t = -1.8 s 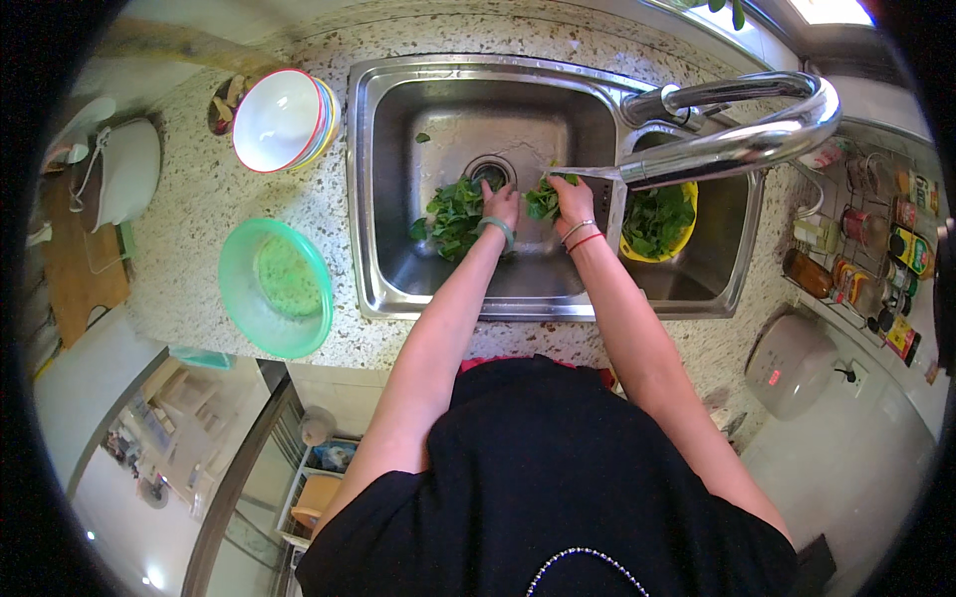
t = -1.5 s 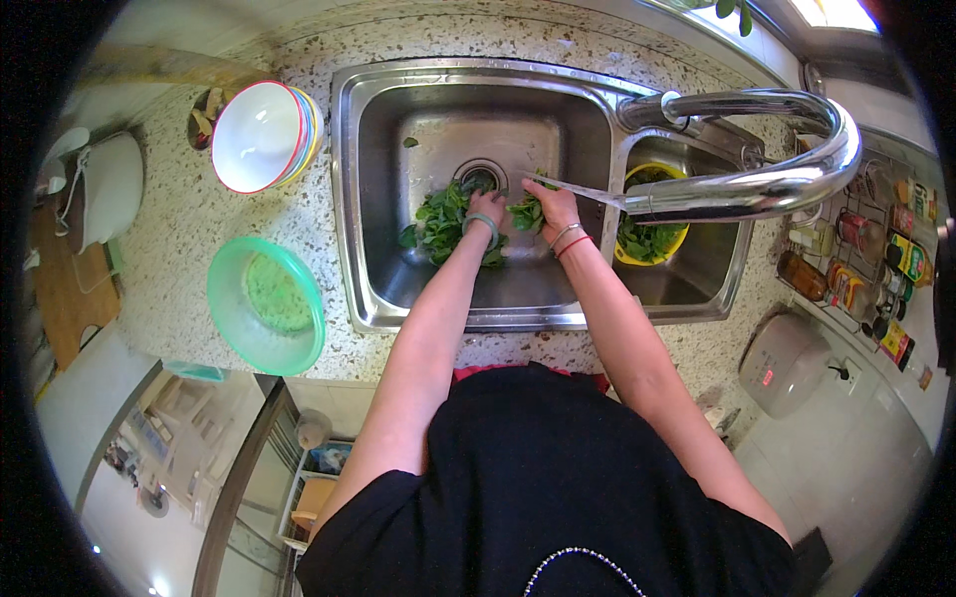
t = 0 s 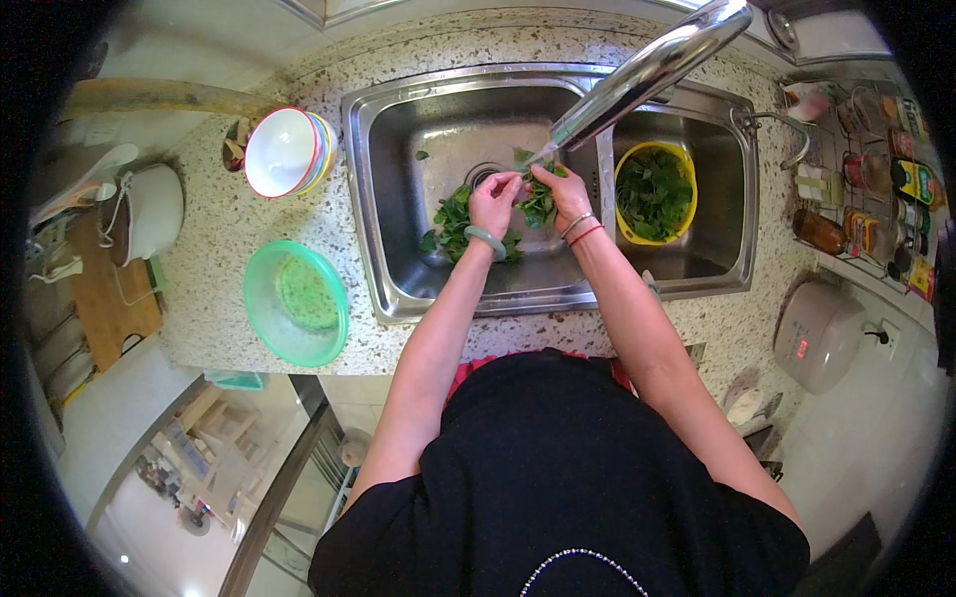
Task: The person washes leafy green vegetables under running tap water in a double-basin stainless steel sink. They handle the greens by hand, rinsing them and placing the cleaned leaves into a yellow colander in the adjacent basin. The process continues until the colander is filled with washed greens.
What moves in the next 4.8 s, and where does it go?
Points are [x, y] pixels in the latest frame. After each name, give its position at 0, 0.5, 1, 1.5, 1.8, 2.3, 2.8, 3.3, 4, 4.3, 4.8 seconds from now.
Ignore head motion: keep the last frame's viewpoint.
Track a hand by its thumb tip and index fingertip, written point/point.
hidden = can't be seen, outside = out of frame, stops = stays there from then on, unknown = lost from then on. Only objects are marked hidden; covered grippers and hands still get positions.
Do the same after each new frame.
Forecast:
bunch of leafy greens: [538, 191] [534, 192] [530, 188] [530, 194] [531, 189] [514, 160] [533, 196] [657, 191] [643, 194] [643, 194] hidden
left hand: [518, 179]/[519, 177] [501, 161]/[513, 154] [510, 168]/[508, 144] [515, 181]/[510, 145] [516, 177]/[508, 145] [464, 147]/[494, 132] [490, 172]/[515, 166] [643, 165]/[649, 166] [646, 172]/[636, 173] [619, 171]/[624, 170] [487, 170]/[491, 166]
right hand: [534, 166]/[539, 162] [525, 177]/[527, 167] [529, 168]/[532, 168] [527, 166]/[527, 165] [533, 160]/[535, 155] [566, 126]/[529, 122] [567, 169]/[548, 164] [689, 177]/[675, 164] [649, 187]/[653, 176] [669, 184]/[670, 168] [530, 147]/[509, 147]

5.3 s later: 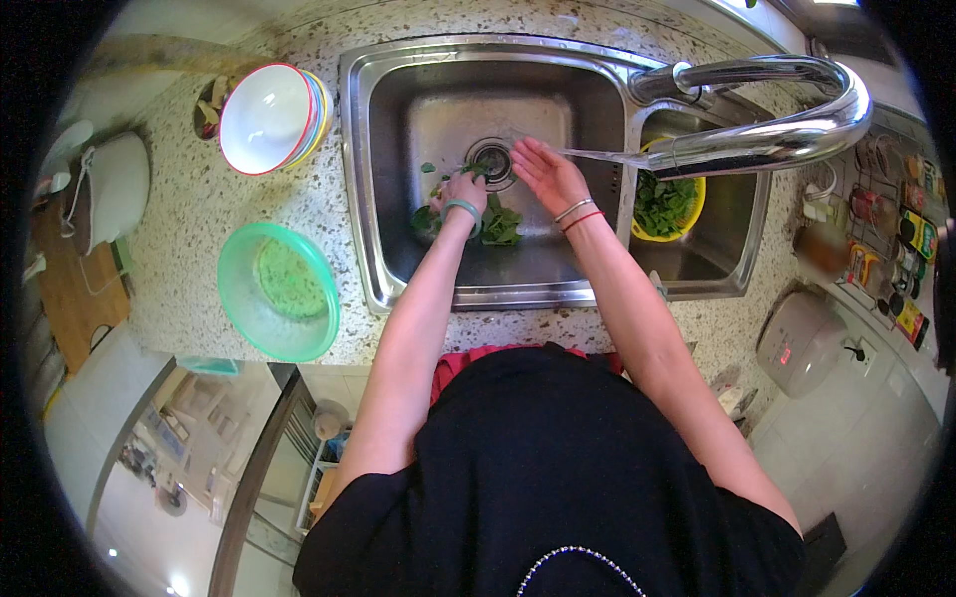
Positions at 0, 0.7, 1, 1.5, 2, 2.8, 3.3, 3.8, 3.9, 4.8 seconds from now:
bunch of leafy greens: [456, 194] [530, 161] stops
left hand: [482, 180]/[476, 181] [520, 136]/[518, 125] [523, 142]/[517, 131] [524, 140]/[519, 132] [523, 135]/[518, 133] [515, 127]/[521, 131] [528, 139]/[523, 133] [523, 130]/[524, 133] [512, 125]/[518, 133] [502, 127]/[521, 141]
right hand: [541, 146]/[525, 141] [554, 143]/[551, 137] [553, 142]/[548, 139] [553, 143]/[555, 137] [546, 147]/[543, 143] [550, 138]/[550, 134] [549, 142]/[547, 136] [545, 142]/[546, 140] [556, 138]/[555, 135] [563, 133]/[555, 135]

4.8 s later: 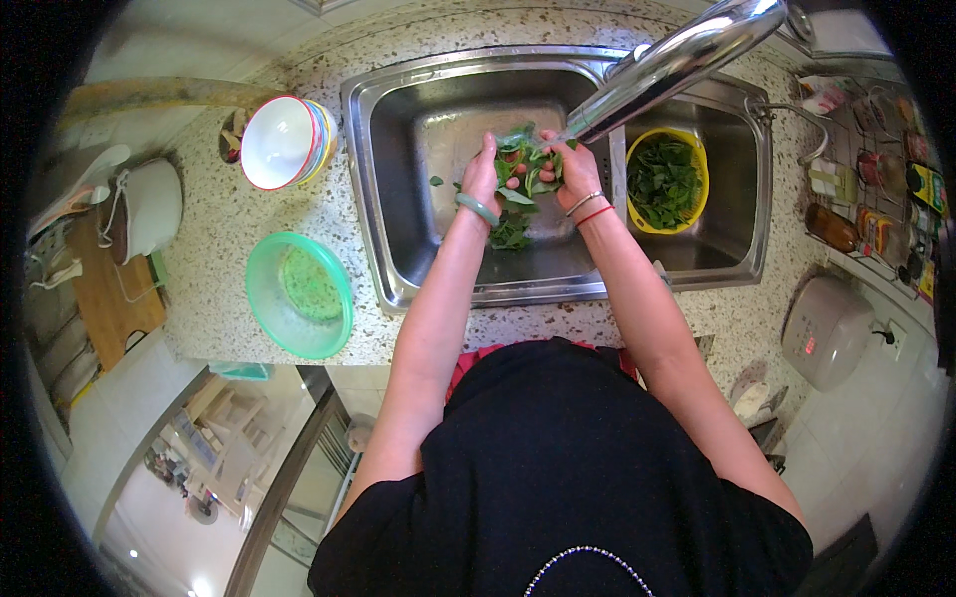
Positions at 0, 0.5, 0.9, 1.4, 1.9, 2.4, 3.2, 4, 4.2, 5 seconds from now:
bunch of leafy greens: [523, 163] [528, 164] [532, 171] [532, 172] [530, 167] [535, 166] [536, 169] [547, 171] [546, 170] [550, 182]
left hand: [493, 135]/[513, 146] [517, 143]/[516, 136] [523, 148]/[516, 136] [519, 140]/[517, 138] [490, 130]/[500, 125] [499, 138]/[502, 122] [522, 132]/[513, 116] [524, 151]/[522, 147] [533, 150]/[531, 142] [549, 176]/[554, 167]
right hand: [550, 134]/[545, 137] [544, 133]/[545, 141] [539, 139]/[537, 143] [539, 143]/[539, 144] [552, 146]/[548, 143] [555, 143]/[556, 137] [524, 143]/[533, 138] [553, 147]/[551, 136] [549, 144]/[551, 136] [557, 152]/[554, 154]

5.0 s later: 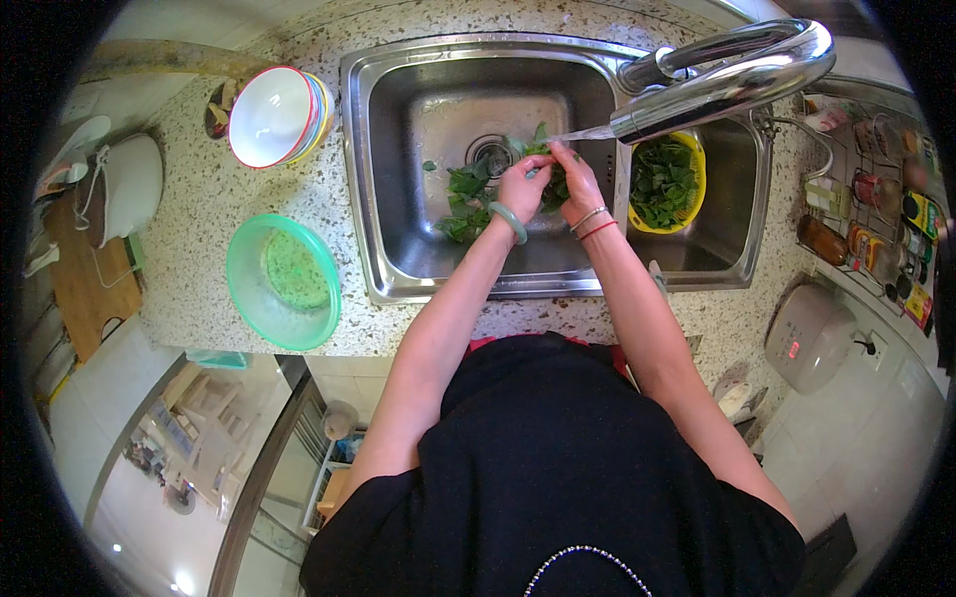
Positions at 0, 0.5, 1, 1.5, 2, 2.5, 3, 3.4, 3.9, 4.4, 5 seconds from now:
bunch of leafy greens: [548, 175] [542, 173] [539, 168] [533, 168] [534, 167] [542, 170] [522, 138] [529, 152] [540, 179] [534, 159] [526, 165]
left hand: [548, 169]/[554, 159] [513, 144]/[521, 145] [521, 141]/[520, 142] [505, 135]/[511, 143] [495, 131]/[504, 135] [518, 135]/[524, 126] [495, 106]/[502, 86] [464, 170]/[458, 161] [468, 171]/[459, 163] [524, 174]/[528, 159] [516, 131]/[513, 130]
right hand: [558, 144]/[553, 146] [554, 143]/[552, 138] [552, 143]/[545, 144] [540, 149]/[547, 134] [553, 142]/[547, 141] [557, 137]/[543, 142] [524, 108]/[510, 106] [540, 115]/[541, 115] [550, 145]/[537, 150] [536, 135]/[528, 137] [531, 162]/[529, 150]

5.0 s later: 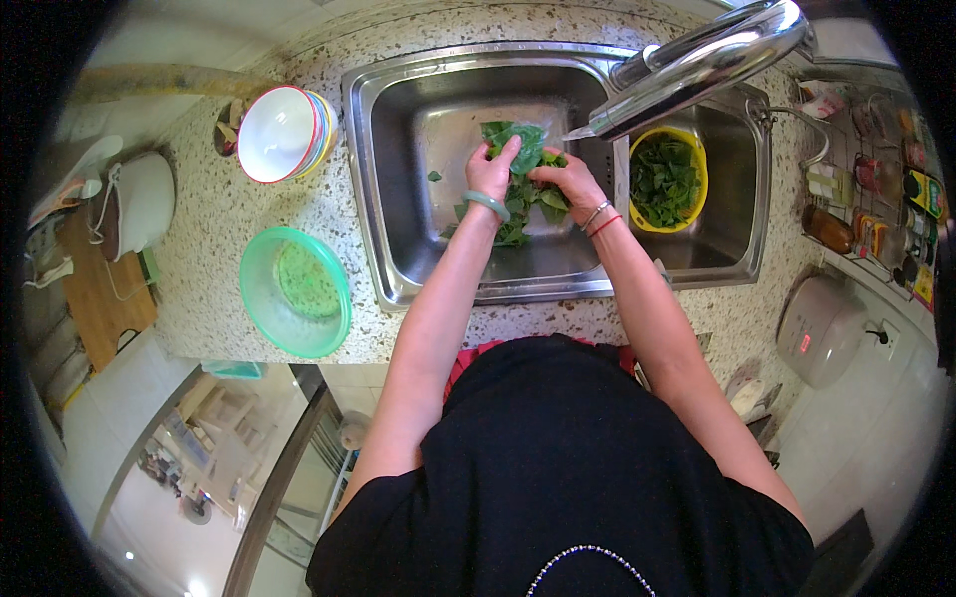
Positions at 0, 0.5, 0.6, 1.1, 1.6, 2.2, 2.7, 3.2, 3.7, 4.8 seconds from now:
left hand: [518, 137]/[515, 136] [489, 137]/[500, 139] [495, 137]/[504, 138] [495, 137]/[506, 140] [511, 140]/[511, 142] [501, 137]/[511, 143] [509, 139]/[510, 143] [512, 142]/[500, 131] [528, 152]/[511, 127] [498, 137]/[504, 131]
right hand: [534, 167]/[532, 156] [536, 158]/[545, 150] [539, 159]/[550, 149] [545, 155]/[555, 144] [543, 165]/[547, 149] [559, 146]/[548, 151] [534, 152]/[539, 149] [527, 163]/[532, 156] [545, 145]/[552, 140] [547, 147]/[543, 150]

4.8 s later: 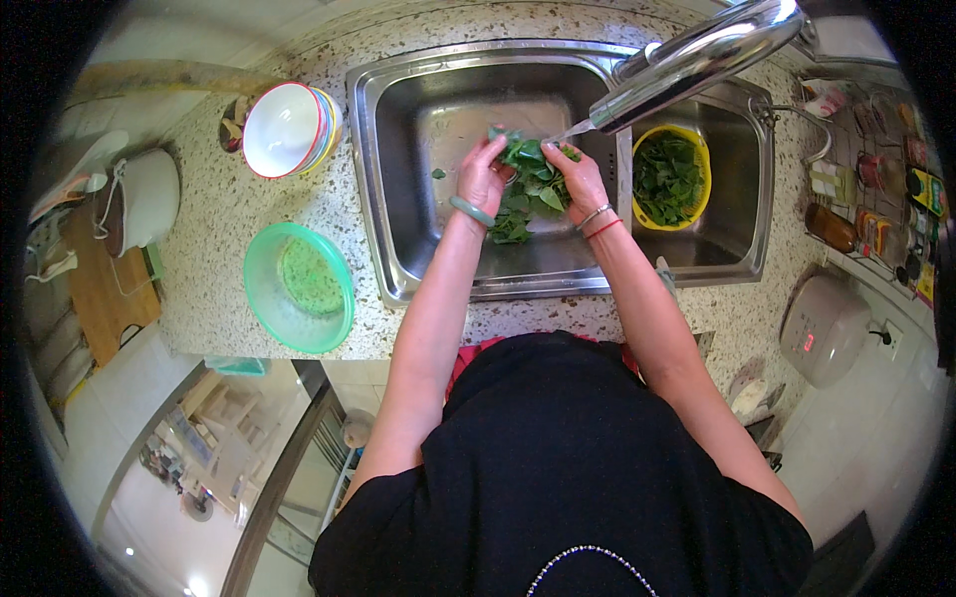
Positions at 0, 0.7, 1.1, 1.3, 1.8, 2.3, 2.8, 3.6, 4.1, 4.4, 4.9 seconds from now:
bunch of leafy greens: [532, 175] [525, 161] [530, 165] [537, 170] [536, 174] [546, 185] [544, 179] [544, 167] [550, 158] [543, 175] [589, 168]
left hand: [498, 135]/[504, 129] [506, 138]/[501, 124] [517, 140]/[503, 125] [527, 139]/[520, 133] [520, 136]/[514, 139] [534, 138]/[536, 135] [524, 130]/[527, 139] [500, 129]/[511, 133] [486, 128]/[503, 134] [509, 136]/[535, 134] [577, 155]/[592, 147]
right hand: [548, 144]/[544, 147] [536, 143]/[521, 145] [537, 151]/[522, 156] [551, 137]/[533, 151] [545, 144]/[537, 155] [558, 144]/[544, 161] [553, 149]/[541, 158] [567, 146]/[550, 146] [574, 140]/[560, 141] [560, 145]/[544, 146] [600, 156]/[596, 136]

